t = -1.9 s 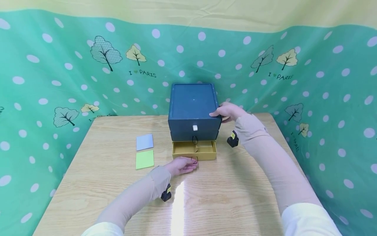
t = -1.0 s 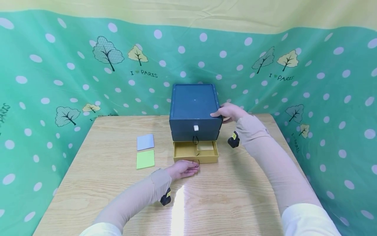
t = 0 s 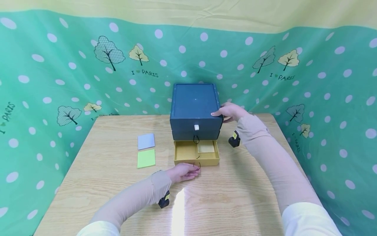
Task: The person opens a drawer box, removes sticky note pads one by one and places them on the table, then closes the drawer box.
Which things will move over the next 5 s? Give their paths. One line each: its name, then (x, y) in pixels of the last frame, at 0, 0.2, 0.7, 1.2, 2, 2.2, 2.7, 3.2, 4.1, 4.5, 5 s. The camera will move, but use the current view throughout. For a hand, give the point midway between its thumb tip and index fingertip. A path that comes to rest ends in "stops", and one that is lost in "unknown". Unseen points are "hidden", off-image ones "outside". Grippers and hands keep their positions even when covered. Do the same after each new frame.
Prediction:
yellow drawer with black loop handle: (196, 153) (196, 153) (196, 154) (196, 155) (196, 157) (196, 159) (196, 159) (196, 161) stops
left hand: (196, 170) (197, 171) (197, 174) (197, 177) (197, 183) (197, 185) (197, 188) (197, 191) (199, 195) stops

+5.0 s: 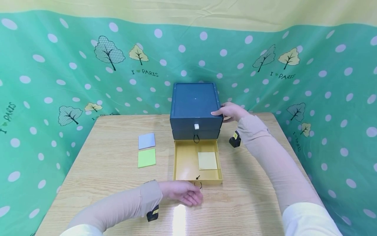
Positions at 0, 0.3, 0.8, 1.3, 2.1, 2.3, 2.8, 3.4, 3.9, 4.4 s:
left hand: (199, 197) (201, 188) (200, 164) (200, 153) (199, 151) stops

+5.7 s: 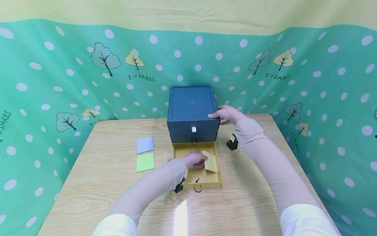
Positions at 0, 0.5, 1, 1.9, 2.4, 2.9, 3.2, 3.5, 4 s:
pale yellow sticky note pad: (210, 162) (209, 163) (208, 163) (208, 161) (207, 159) (206, 157) (204, 158) (202, 157) (199, 156)
left hand: (205, 161) (202, 163) (200, 163) (199, 161) (198, 159) (197, 158) (195, 158) (193, 157) (189, 156)

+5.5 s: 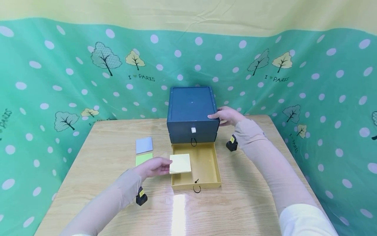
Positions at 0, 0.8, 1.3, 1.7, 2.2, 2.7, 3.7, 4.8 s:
pale yellow sticky note pad: (180, 164) (171, 167) (163, 172) (157, 172) (146, 181) (144, 183) (143, 185) (143, 186)
left hand: (170, 164) (160, 168) (153, 173) (146, 174) (137, 183) (134, 185) (132, 188) (130, 191)

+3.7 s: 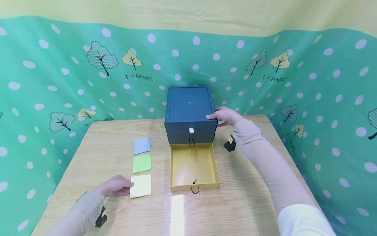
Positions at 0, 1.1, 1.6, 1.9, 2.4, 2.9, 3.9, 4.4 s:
left hand: (129, 189) (128, 193) (127, 193) (126, 192) (125, 188) (129, 182) (149, 182) (160, 188)

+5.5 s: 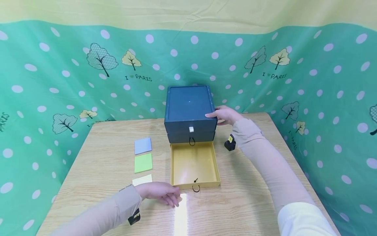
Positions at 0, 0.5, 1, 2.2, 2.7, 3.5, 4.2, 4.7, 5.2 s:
yellow drawer with black loop handle: (194, 165) (194, 165) (194, 165) (194, 165) (194, 164) (194, 162) (193, 160) stops
left hand: (178, 196) (187, 196) (192, 196) (195, 192) (194, 190) (195, 186) (192, 180) (193, 178) (194, 177)

